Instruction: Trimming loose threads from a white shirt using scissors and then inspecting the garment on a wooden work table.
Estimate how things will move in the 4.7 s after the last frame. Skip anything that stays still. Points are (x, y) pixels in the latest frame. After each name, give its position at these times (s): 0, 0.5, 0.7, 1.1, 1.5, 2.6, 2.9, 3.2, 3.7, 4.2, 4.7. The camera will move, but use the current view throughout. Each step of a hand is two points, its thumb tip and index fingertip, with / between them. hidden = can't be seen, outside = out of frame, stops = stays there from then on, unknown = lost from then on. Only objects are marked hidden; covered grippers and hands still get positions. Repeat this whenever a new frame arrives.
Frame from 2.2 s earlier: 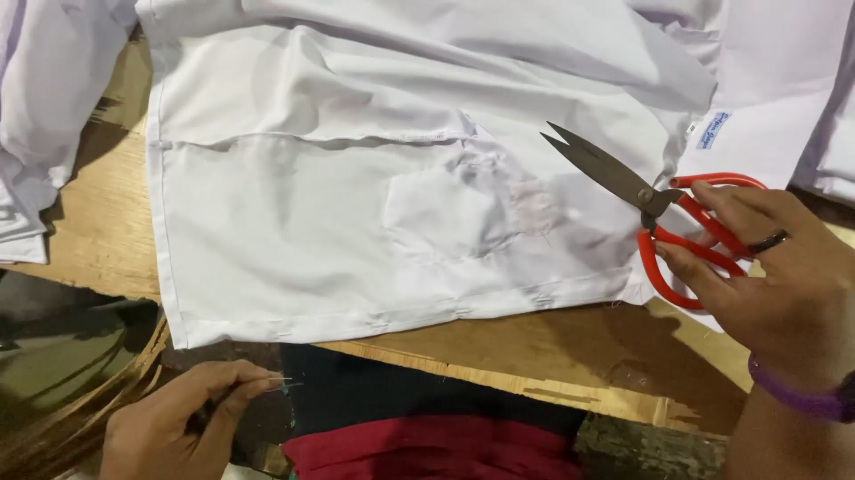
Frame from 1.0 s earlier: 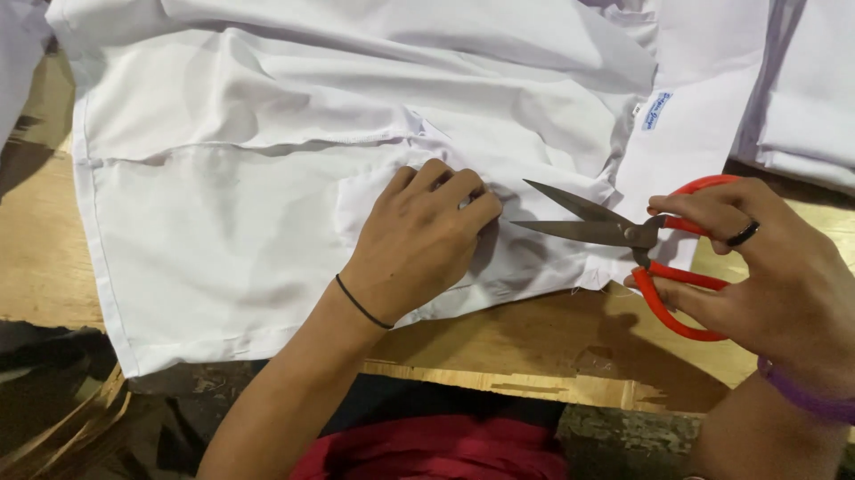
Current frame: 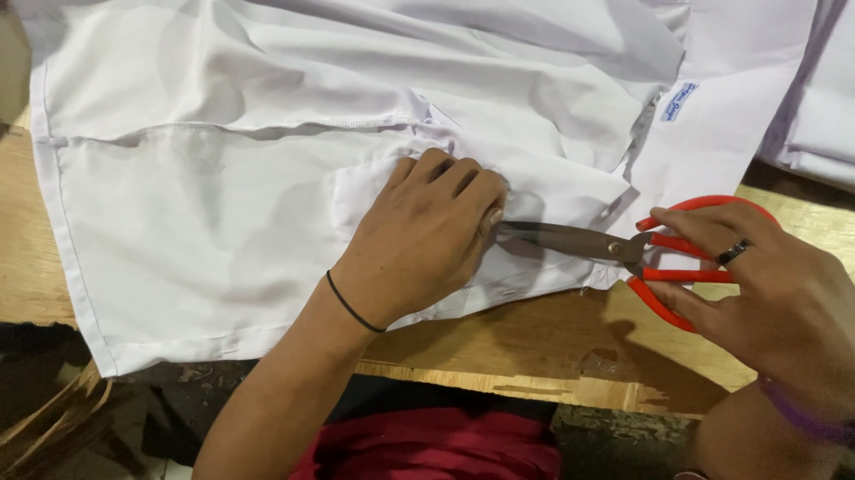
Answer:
red-handled scissors: (628, 251) (632, 245) (626, 243) (637, 246) (635, 246) (642, 245) (628, 247) (622, 248) (617, 243) (615, 242) (598, 254)
left hand: (493, 207)/(488, 208) (493, 212)/(486, 212) (496, 210)/(487, 210) (484, 212)/(482, 213) (496, 235)/(502, 201) (491, 217)/(495, 214) (491, 214)/(486, 216) (495, 213)/(486, 215) (491, 214)/(485, 214) (479, 212)/(481, 218) (471, 220)/(479, 220)
right hand: (663, 281)/(666, 211) (664, 266)/(669, 203) (652, 261)/(664, 200) (669, 270)/(675, 202) (667, 270)/(669, 204) (669, 279)/(679, 205) (660, 272)/(662, 205) (652, 274)/(658, 216) (653, 265)/(655, 214) (655, 268)/(653, 210) (630, 283)/(619, 218)

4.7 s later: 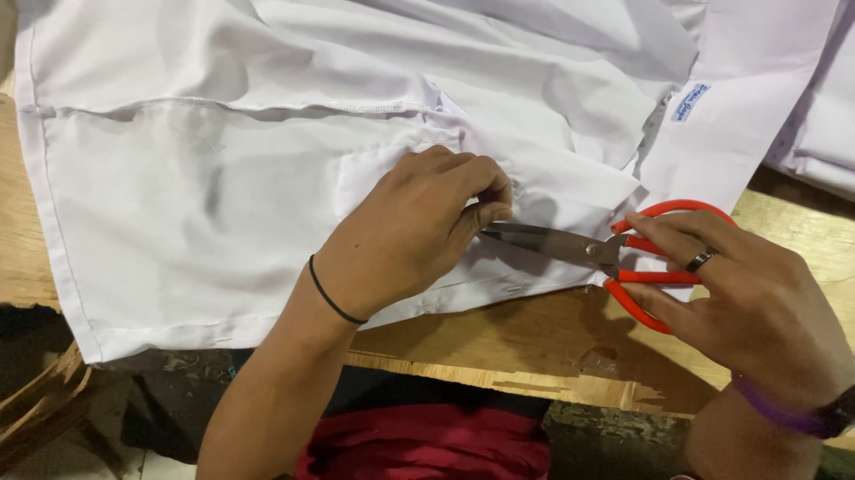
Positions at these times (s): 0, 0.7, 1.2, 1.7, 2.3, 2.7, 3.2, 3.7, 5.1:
red-handled scissors: (605, 252) (596, 252) (646, 236) (629, 246) (646, 205) (562, 236) (580, 223) (616, 186) (305, 91)
white shirt: (393, 135) (393, 135) (393, 140) (393, 140) (393, 140) (387, 142) (388, 142) (388, 142) (339, 109)
left hand: (483, 212)/(491, 213) (487, 214)/(491, 219) (433, 281)/(438, 255) (151, 409)/(156, 396) (312, 395)/(310, 376) (421, 265)/(404, 249) (326, 304)/(345, 314) (395, 270)/(387, 278) (71, 73)/(67, 80)
right hand: (636, 283)/(629, 217) (626, 275)/(628, 227) (659, 264)/(687, 195) (631, 274)/(667, 211) (646, 252)/(681, 151) (585, 275)/(575, 202) (592, 252)/(603, 185) (613, 226)/(635, 151) (335, 135)/(299, 49)

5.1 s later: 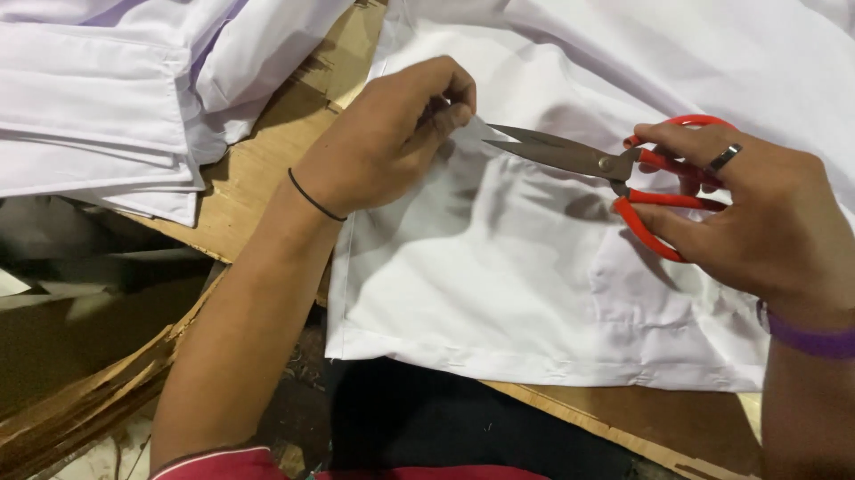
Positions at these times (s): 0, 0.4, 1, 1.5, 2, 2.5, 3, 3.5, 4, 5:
red-handled scissors: (616, 167) (628, 153) (626, 154) (652, 131) (780, 285) (678, 348) (687, 360) (688, 360) (687, 361) (692, 371)
white shirt: (635, 187) (620, 184) (620, 184) (620, 184) (697, 203) (682, 193) (662, 197) stops
left hand: (458, 113)/(459, 119) (147, 137)/(197, 149) (379, 222)/(369, 214) (381, 346)/(387, 334) (572, 358)/(576, 358) (581, 362)/(583, 366) (571, 350)/(574, 353) (565, 350)/(580, 350) (560, 352)/(581, 357) (554, 357)/(581, 364)
right hand: (624, 207)/(639, 136) (623, 187)/(660, 129) (625, 187)/(645, 133) (652, 167)/(674, 116) (752, 324)/(794, 251) (705, 374)/(692, 323) (715, 385)/(712, 333) (712, 381)/(712, 328) (713, 384)/(713, 329) (719, 398)/(713, 340)

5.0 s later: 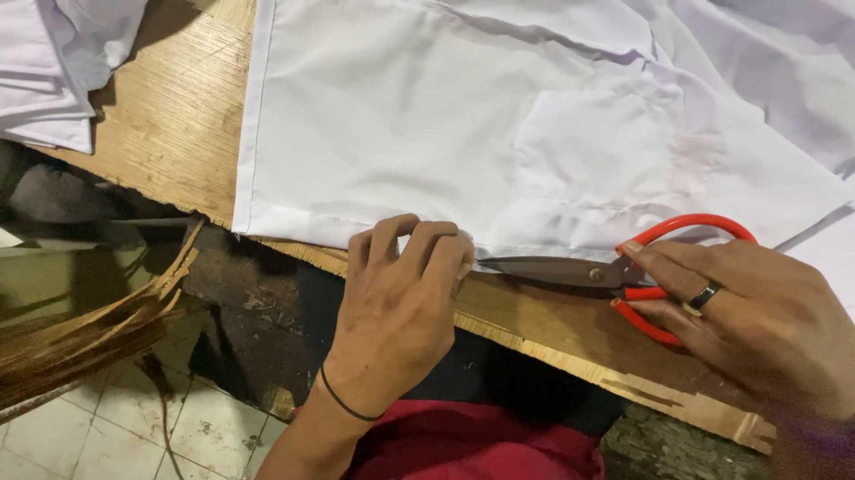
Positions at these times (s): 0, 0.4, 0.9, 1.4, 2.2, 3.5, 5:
red-handled scissors: (611, 276) (616, 279) (513, 260) (502, 253) (553, 248) (710, 298) (706, 293)
white shirt: (574, 77) (580, 72) (552, 79) (546, 82) (554, 83) (607, 88) (592, 84)
left hand: (436, 260)/(461, 264) (412, 272)/(429, 275) (296, 267)/(321, 270) (277, 264)/(314, 259) (208, 277)/(226, 271) (541, 258)/(570, 258) (537, 268)/(569, 271)
right hand: (641, 304)/(631, 239) (649, 305)/(638, 249) (544, 280)/(523, 232) (536, 270)/(511, 223) (568, 280)/(571, 217) (735, 330)/(742, 259) (737, 315)/(737, 260)

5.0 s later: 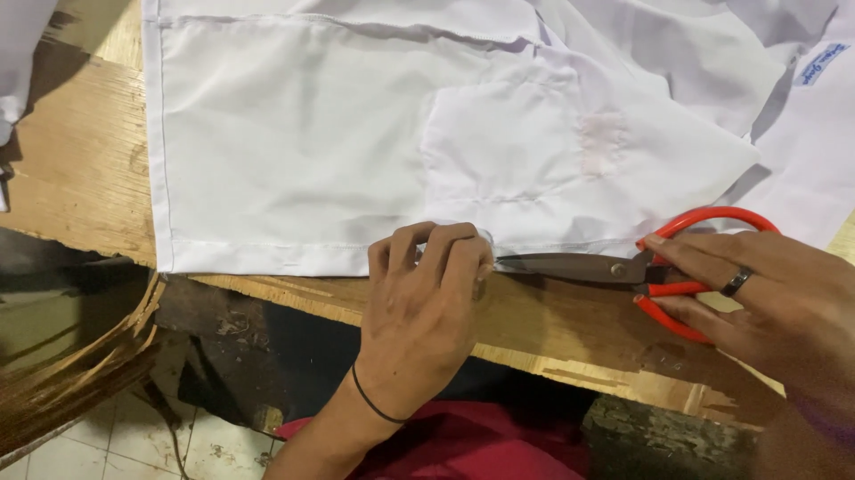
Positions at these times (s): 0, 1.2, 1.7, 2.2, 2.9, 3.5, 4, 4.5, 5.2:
red-handled scissors: (632, 271) (541, 273) (543, 266) (543, 268) (626, 252) (735, 312) (721, 333) (714, 329) (705, 322)
white shirt: (494, 73) (470, 75) (468, 76) (475, 73) (478, 83) stops
left hand: (453, 269)/(479, 269) (332, 282)/(363, 284) (328, 283)/(367, 285) (334, 277)/(367, 284) (192, 307)/(211, 304) (549, 284)/(553, 277) (552, 265)/(570, 263) (587, 265)/(591, 267) (568, 276)/(586, 274)
right hand: (665, 289)/(655, 234) (579, 297)/(550, 231) (583, 286)/(557, 230) (578, 292)/(552, 235) (653, 294)/(651, 218) (743, 352)/(776, 283) (735, 370)/(773, 320) (726, 362)/(764, 312) (720, 353)/(748, 306)

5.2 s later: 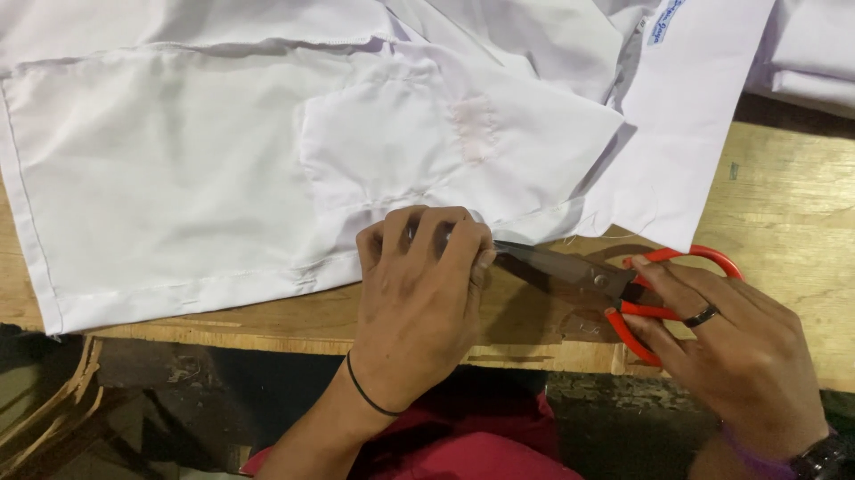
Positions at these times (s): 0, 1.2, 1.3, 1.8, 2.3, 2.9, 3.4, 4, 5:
red-handled scissors: (613, 284) (529, 285) (527, 288) (701, 295) (704, 331) (703, 384) (630, 330) (611, 320) (609, 315)
white shirt: (361, 87) (345, 96) (343, 97) (343, 102) (343, 102) (300, 76) (317, 71) (323, 70) (324, 67)
left hand: (465, 264)/(478, 259) (364, 281)/(381, 295) (360, 283)/(377, 295) (156, 283)/(156, 281) (25, 248)/(14, 234) (506, 268)/(492, 247) (485, 247)/(498, 256) (489, 247)/(507, 254) (505, 244)/(511, 255)
right hand: (632, 311)/(644, 262) (557, 311)/(549, 261) (556, 314)/(547, 265) (696, 326)/(747, 274) (666, 370)/(735, 331) (686, 413)/(744, 378) (637, 376)/(666, 319) (614, 348)/(646, 312) (612, 346)/(642, 306)

